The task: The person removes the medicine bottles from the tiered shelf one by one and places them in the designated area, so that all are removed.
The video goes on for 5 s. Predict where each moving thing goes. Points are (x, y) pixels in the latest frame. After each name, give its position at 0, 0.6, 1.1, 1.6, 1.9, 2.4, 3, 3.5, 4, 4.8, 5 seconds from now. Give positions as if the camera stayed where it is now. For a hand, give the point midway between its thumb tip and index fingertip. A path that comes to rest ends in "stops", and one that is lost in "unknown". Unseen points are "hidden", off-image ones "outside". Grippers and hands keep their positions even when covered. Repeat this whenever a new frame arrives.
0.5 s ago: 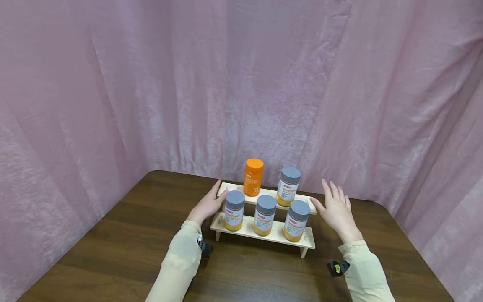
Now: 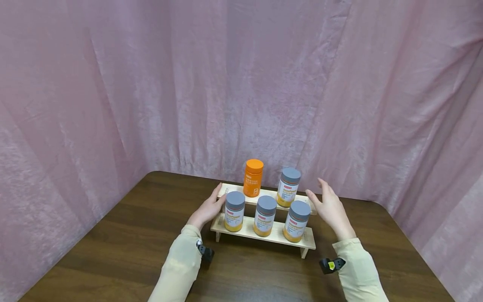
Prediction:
gray-capped bottle with white and yellow label: (288, 187) (288, 187) (288, 186) (290, 187) (299, 186) (315, 186) (326, 189) (332, 192) (331, 198) (330, 204) (333, 207)
right hand: (311, 184) (301, 182) (292, 178) (289, 179) (300, 179) (316, 180) (328, 183) (335, 186) (331, 190) (330, 196) (333, 199)

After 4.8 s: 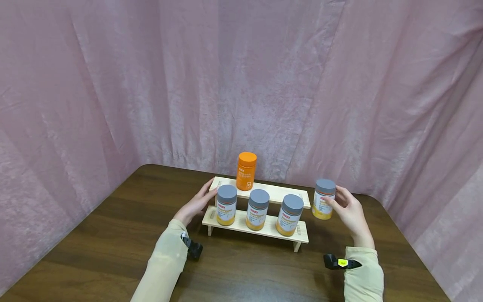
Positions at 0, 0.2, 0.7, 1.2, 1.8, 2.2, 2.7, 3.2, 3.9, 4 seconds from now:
gray-capped bottle with white and yellow label: (324, 199) (326, 202) (326, 208) (324, 215) stops
right hand: (324, 191) (327, 193) (326, 199) (325, 207) (329, 211) (332, 203) (329, 192) (301, 184) (283, 178) (278, 175)

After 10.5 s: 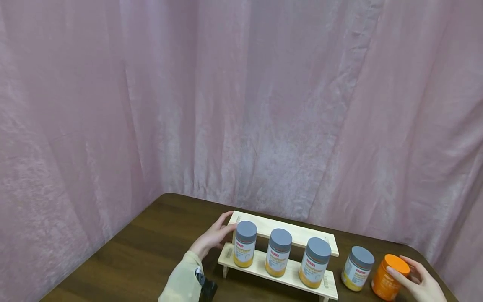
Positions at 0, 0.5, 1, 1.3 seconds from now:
right hand: (391, 261) (392, 257) (391, 238) (359, 230)

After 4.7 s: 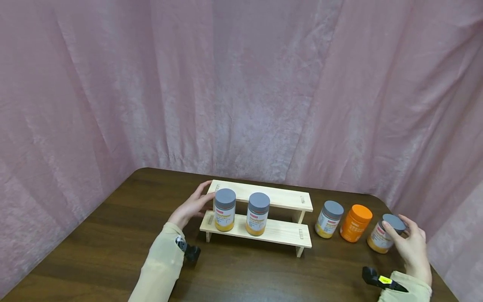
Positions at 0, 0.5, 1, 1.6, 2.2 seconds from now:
right hand: (389, 217) (392, 219) (394, 216) (377, 191) (336, 183)

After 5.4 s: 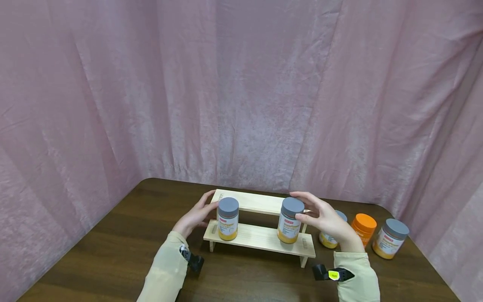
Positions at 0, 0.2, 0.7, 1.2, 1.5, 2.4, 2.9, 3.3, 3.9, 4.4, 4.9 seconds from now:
gray-capped bottle with white and yellow label: (290, 221) (297, 222) (316, 222) (333, 223) (337, 226) (338, 250) stops
right hand: (290, 203) (297, 205) (319, 206) (336, 206) (340, 210) (337, 232) (340, 231) (345, 221) (324, 213) (284, 208) (252, 212)

